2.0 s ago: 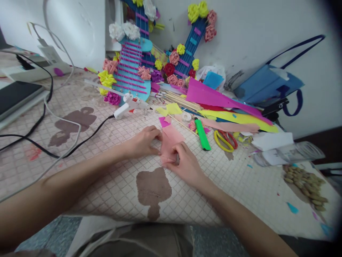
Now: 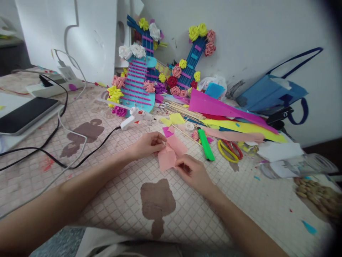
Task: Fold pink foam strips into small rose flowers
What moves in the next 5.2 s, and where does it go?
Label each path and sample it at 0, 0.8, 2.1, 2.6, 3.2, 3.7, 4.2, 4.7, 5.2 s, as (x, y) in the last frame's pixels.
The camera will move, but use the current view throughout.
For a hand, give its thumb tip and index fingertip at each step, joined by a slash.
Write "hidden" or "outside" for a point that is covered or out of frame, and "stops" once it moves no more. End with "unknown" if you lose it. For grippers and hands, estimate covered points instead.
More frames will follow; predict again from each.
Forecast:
folded pink paper petal: (167, 158) (166, 161) (170, 161) (170, 165) stops
left hand: (167, 147)/(167, 143) (168, 147)/(168, 145) (163, 166)/(164, 167) (162, 171)/(163, 171) (164, 171)/(164, 173) (165, 170)/(166, 171) (165, 168)/(164, 170) stops
right hand: (176, 167)/(176, 168) (176, 168)/(173, 170) (179, 168)/(179, 169) (177, 173)/(176, 174) (177, 174)/(176, 176) (175, 172)/(174, 173) stops

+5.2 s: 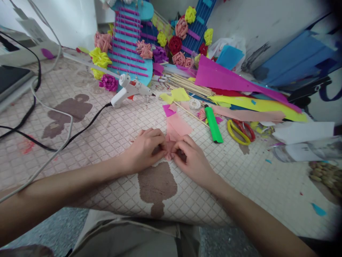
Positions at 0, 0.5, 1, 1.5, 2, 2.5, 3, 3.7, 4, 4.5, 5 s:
folded pink paper petal: (169, 150) (169, 150) (168, 151) (168, 150) (171, 149) (172, 149) (172, 148) (170, 147) (171, 141) stops
left hand: (165, 150)/(163, 152) (166, 151)/(165, 152) (167, 156)/(164, 153) (167, 161)/(166, 154) (164, 152)/(167, 153) (164, 148)/(167, 149) (170, 141)/(165, 140) (170, 141)/(169, 138) (164, 136)/(167, 132) (164, 147)/(162, 148) (164, 148)/(163, 149)
right hand: (176, 154)/(174, 157) (176, 154)/(173, 155) (174, 159)/(173, 156) (171, 157)/(171, 155) (171, 156)/(174, 150) (184, 149)/(180, 146) (180, 142)/(181, 139) (186, 146)/(177, 144) (184, 147)/(180, 148) (183, 147)/(177, 148) (182, 150)/(179, 149)

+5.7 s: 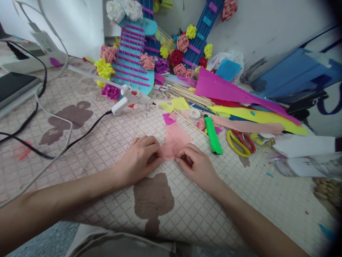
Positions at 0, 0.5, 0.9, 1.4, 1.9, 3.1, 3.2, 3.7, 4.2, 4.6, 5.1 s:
folded pink paper petal: (169, 151) (169, 151) (168, 152) (169, 152) (170, 151) (171, 150) (171, 150) (171, 141) (173, 142) (172, 149) (170, 153)
left hand: (161, 157)/(159, 158) (161, 156)/(159, 158) (161, 156)/(158, 157) (160, 155)/(159, 156) (167, 156)/(163, 156) (162, 146)/(164, 141) (161, 147)/(164, 144) (166, 140)/(160, 139) (174, 142)/(168, 144) (161, 147)/(165, 146) (162, 153)/(165, 151)
right hand: (180, 159)/(179, 161) (179, 159)/(178, 161) (179, 159)/(177, 161) (178, 158)/(178, 160) (174, 156)/(175, 157) (184, 153)/(182, 151) (183, 153)/(180, 151) (185, 150)/(184, 150) (178, 153)/(173, 154) (187, 155)/(182, 157) (183, 161)/(176, 161)

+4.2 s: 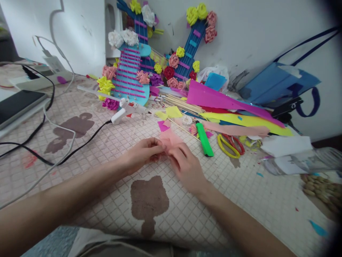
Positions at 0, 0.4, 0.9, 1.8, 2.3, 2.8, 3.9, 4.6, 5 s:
folded pink paper petal: (166, 146) (166, 153) stops
left hand: (167, 146)/(162, 148) (156, 152)/(160, 151) (157, 157)/(160, 155) (157, 159)/(157, 161) (158, 158)/(157, 160) (158, 158)/(155, 160) (163, 159)/(160, 160) (156, 155)/(162, 157) (159, 160)/(161, 159)
right hand: (171, 156)/(167, 157) (180, 158)/(175, 160) (176, 164)/(170, 164) (175, 161)/(174, 163) (175, 160)/(173, 162) (175, 161)/(172, 162) (172, 160)/(171, 160) (175, 162)/(169, 160) (173, 161)/(168, 159)

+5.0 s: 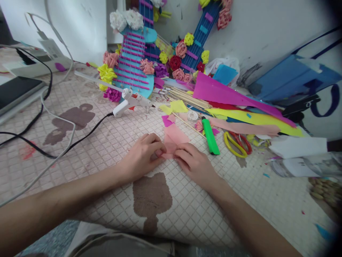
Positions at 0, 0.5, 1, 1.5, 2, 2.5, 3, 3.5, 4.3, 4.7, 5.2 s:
folded pink paper petal: (169, 152) (169, 153) (169, 152) (170, 149) (169, 147) (169, 147) (169, 146) (168, 149) (171, 148) (178, 148) (202, 124)
left hand: (163, 156)/(164, 156) (161, 152)/(164, 154) (164, 156)/(165, 155) (161, 149)/(160, 152) (159, 147)/(159, 149) (164, 149)/(163, 145) (170, 150)/(168, 151) (170, 149)/(169, 150) (167, 146)/(170, 147) (173, 146)/(170, 148) (208, 116)/(206, 120)
right hand: (178, 158)/(172, 156) (177, 159)/(171, 156) (177, 157)/(172, 158) (179, 151)/(178, 155) (178, 149)/(178, 152) (179, 150)/(177, 151) (173, 154)/(174, 147) (177, 151)/(173, 151) (178, 150)/(177, 153) (183, 149)/(181, 151) (208, 138)/(214, 133)

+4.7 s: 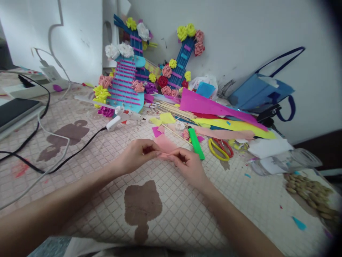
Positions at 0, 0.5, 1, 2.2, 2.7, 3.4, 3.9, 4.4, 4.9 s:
folded pink paper petal: (166, 156) (187, 133) (186, 134) hidden hidden hidden hidden hidden hidden
green lighter: (196, 143) (195, 140) (205, 134) (192, 138) stops
left hand: (161, 154)/(159, 156) (192, 126)/(191, 130) (184, 132)/(183, 134) (168, 218)/(175, 256) (162, 160)/(165, 167) (153, 150)/(161, 151) (154, 148)/(159, 147) (164, 153)/(167, 152) (161, 154)/(170, 143)
right hand: (170, 156)/(169, 159) (195, 145)/(199, 140) (202, 140)/(207, 135) unknown

